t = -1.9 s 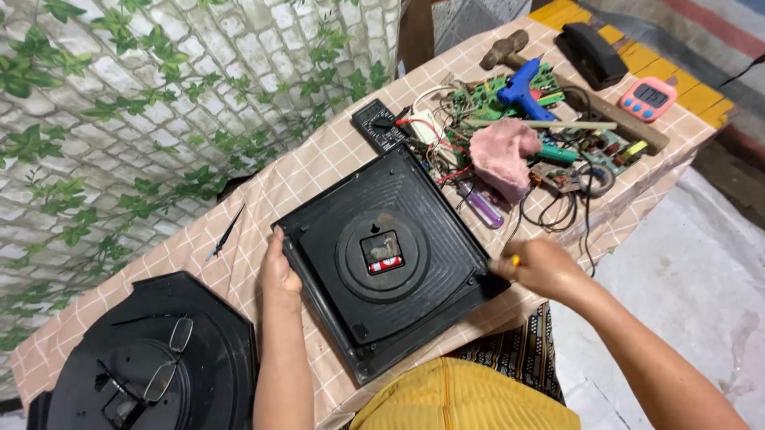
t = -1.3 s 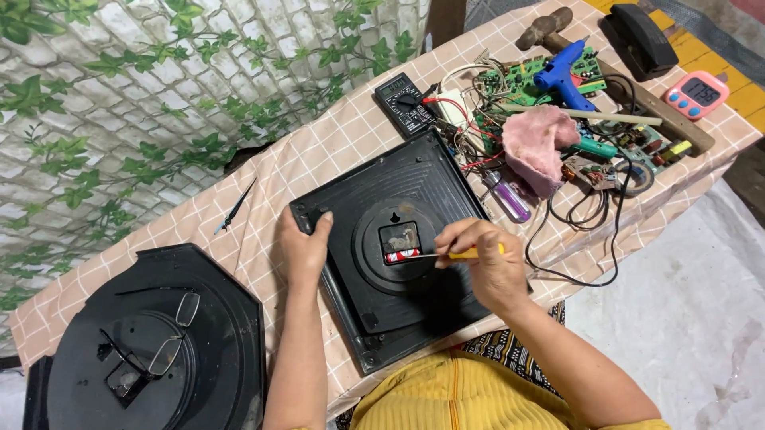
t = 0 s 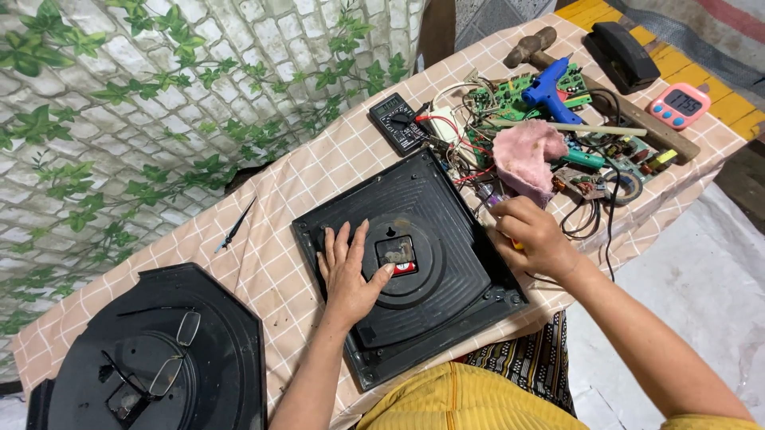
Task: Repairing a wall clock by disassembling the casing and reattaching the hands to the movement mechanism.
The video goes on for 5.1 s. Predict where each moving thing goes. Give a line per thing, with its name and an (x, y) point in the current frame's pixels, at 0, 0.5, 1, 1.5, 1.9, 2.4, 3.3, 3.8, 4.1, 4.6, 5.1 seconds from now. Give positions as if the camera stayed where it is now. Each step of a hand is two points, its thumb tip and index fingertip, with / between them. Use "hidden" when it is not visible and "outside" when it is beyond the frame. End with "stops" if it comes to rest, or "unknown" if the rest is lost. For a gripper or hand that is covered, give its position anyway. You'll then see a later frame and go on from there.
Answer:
square black wall clock: (406, 266) (406, 266) (406, 266) (406, 266) (406, 266) (406, 266) (398, 270) (369, 283) (373, 282) stops
yellow and red screwdriver: (514, 242) (494, 221) (492, 221) (510, 218) stops
black multimeter probe: hidden hidden hidden hidden (423, 101) (441, 96) (489, 100) (499, 57) (479, 91) (434, 189) (371, 197)
left hand: (394, 266)/(367, 224) (390, 262)/(360, 223) (388, 261)/(368, 226) (384, 261)/(367, 225) (383, 260)/(365, 224) (351, 245)/(327, 219) (302, 253)/(298, 253) (274, 283)/(273, 285) (288, 282)/(270, 274) (392, 255)/(390, 236) (389, 185)/(400, 181)
right hand: (489, 231)/(498, 233) (500, 231)/(488, 207) (485, 214)/(482, 198) (426, 130)/(421, 128) (429, 124)/(424, 127) (446, 100)/(448, 95) (493, 129)/(498, 104) (489, 99)/(499, 74) (488, 125)/(485, 101) (457, 209)/(450, 183) (488, 202)/(488, 191)

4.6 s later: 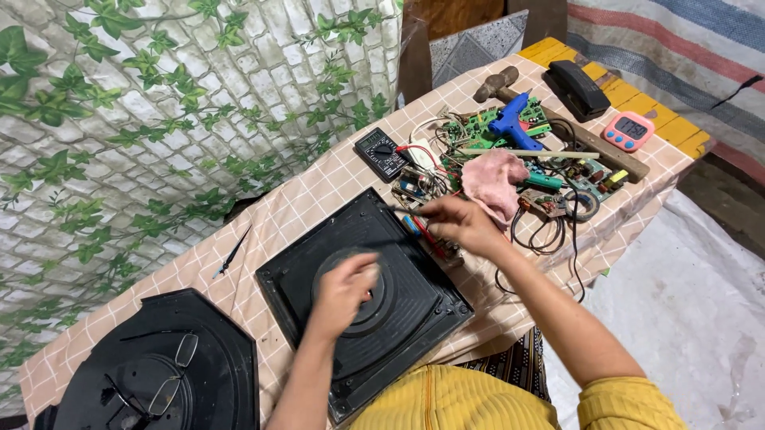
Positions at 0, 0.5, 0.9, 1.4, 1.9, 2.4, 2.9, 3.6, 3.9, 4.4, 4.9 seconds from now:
black multimeter probe: (409, 211) (355, 221) (349, 197) (368, 150) (385, 142) (361, 140) (320, 194) (343, 168) (326, 180) (325, 266) (354, 308)
small circuit board with blue component: (414, 188) (414, 188) (414, 188) (414, 188) (406, 179) (438, 162) (472, 139) (476, 154) (467, 151) (462, 152) (403, 190)
left hand: (373, 273)/(372, 256) (370, 210)/(380, 206) (360, 190)/(368, 178) (380, 144)/(382, 132) (404, 132)/(412, 126) (369, 130)/(382, 130) (318, 181)/(339, 183) (352, 162)/(358, 165) (341, 171)/(353, 195) (342, 266)/(354, 260) (369, 311)/(380, 298)
right hand: (431, 229)/(423, 206) (462, 222)/(461, 212) (447, 227)/(451, 203) (425, 212)/(429, 191) (405, 205)/(414, 172) (426, 203)/(436, 163) (463, 148)/(481, 151) (452, 161)/(485, 147) (446, 165)/(477, 147) (446, 165)/(469, 153) (400, 195)/(401, 184)

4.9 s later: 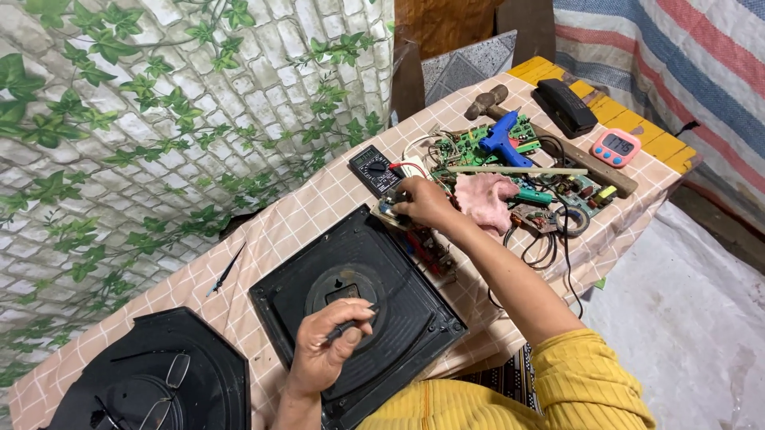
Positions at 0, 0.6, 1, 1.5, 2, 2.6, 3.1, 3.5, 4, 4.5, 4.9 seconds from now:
black multimeter probe: (343, 327) (289, 303) (282, 302) (343, 259) (379, 229) (425, 212) (469, 195) (481, 260) (405, 350) (348, 359) (323, 367)
left hand: (357, 331)/(370, 317) (286, 307)/(302, 291) (290, 290)/(293, 277) (353, 254)/(355, 242) (379, 243)/(375, 235) (394, 236)/(398, 224) (406, 228)/(402, 211) (411, 233)/(413, 213) (396, 356)/(407, 342) (363, 377)/(377, 365) (329, 380)/(345, 358)
right hand: (392, 211)/(393, 200) (431, 218)/(429, 220) (417, 229)/(413, 220) (439, 207)/(443, 213) (464, 234)/(460, 234) (467, 247)/(450, 244) (508, 217)/(479, 217) (511, 269)/(486, 266) (418, 362)/(439, 360) (435, 254)/(420, 256) (432, 250)/(421, 258)

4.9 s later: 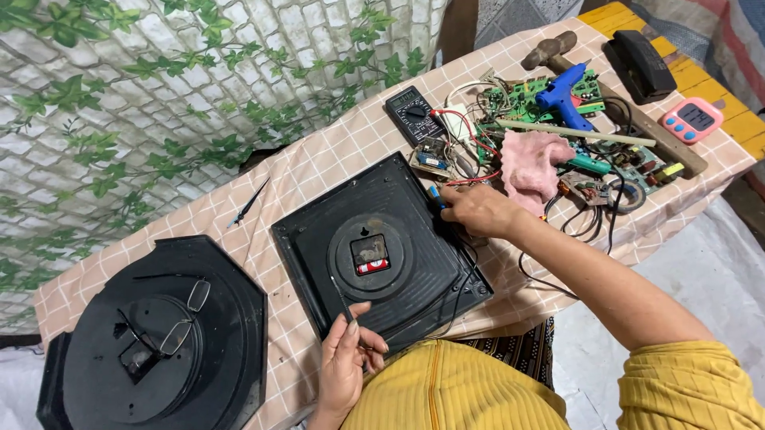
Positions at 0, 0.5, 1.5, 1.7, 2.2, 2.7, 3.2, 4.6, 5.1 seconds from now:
black multimeter probe: (347, 312) (351, 324) (341, 315) (340, 305) (348, 292) (341, 297) (336, 310) (352, 277) (355, 272)
red multimeter probe: hidden hidden (452, 195) (423, 234) (441, 206) (588, 134) (398, 267) (388, 264) (384, 264)
left hand: (352, 325)/(368, 306) (351, 326)/(370, 322) (346, 334)/(345, 307) (345, 319)/(338, 296) (349, 310)/(347, 295) (345, 310)/(341, 296) (339, 315)/(337, 301) (348, 282)/(345, 291) (352, 281)/(347, 289)
right hand: (467, 209)/(453, 216) (465, 216)/(454, 213) (451, 195)/(463, 191) (429, 237)/(427, 224) (447, 213)/(435, 203) (577, 149)/(569, 133) (416, 273)/(410, 266) (400, 281)/(400, 277) (400, 280)/(396, 275)

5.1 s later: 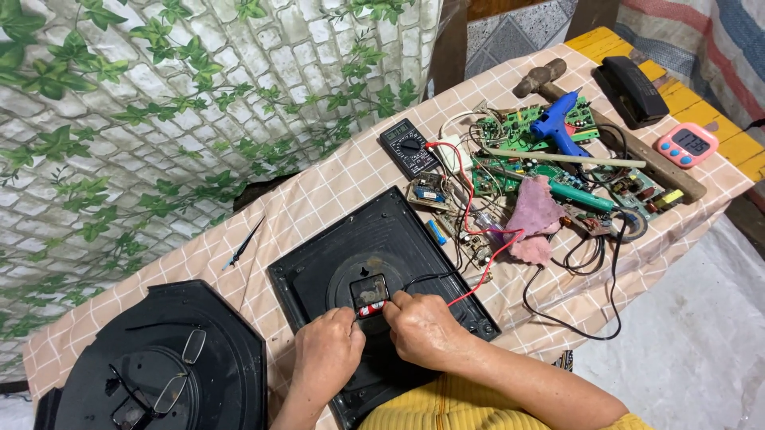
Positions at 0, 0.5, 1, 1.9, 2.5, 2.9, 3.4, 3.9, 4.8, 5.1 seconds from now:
black multimeter probe: (355, 317) (355, 317) (355, 316) (355, 316) (356, 315) (356, 315) (356, 316) (356, 316) (347, 330) (329, 336)
left hand: (352, 326)/(347, 336) (351, 326)/(346, 335) (351, 326)/(348, 334) (352, 326)/(348, 335) (353, 325)/(348, 333) (353, 326)/(348, 332) (352, 326)/(348, 334) (354, 326)/(349, 333) (348, 329)/(349, 336) (336, 339)/(333, 333)

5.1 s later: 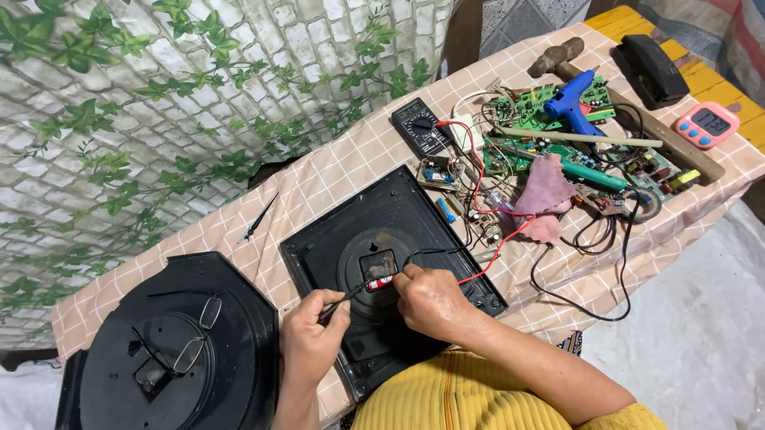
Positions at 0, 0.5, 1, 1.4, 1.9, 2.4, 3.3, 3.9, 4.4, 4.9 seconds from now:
black multimeter probe: (338, 303) (360, 314) (367, 300) (376, 295) (382, 286) hidden hidden hidden hidden hidden
red multimeter probe: (393, 279) (410, 290) (404, 285) (390, 282) hidden hidden hidden hidden hidden hidden
left hand: (344, 306)/(342, 300) (368, 315)/(366, 309) (372, 302)/(374, 294) (375, 301)/(370, 308) (376, 302)/(374, 300) stops

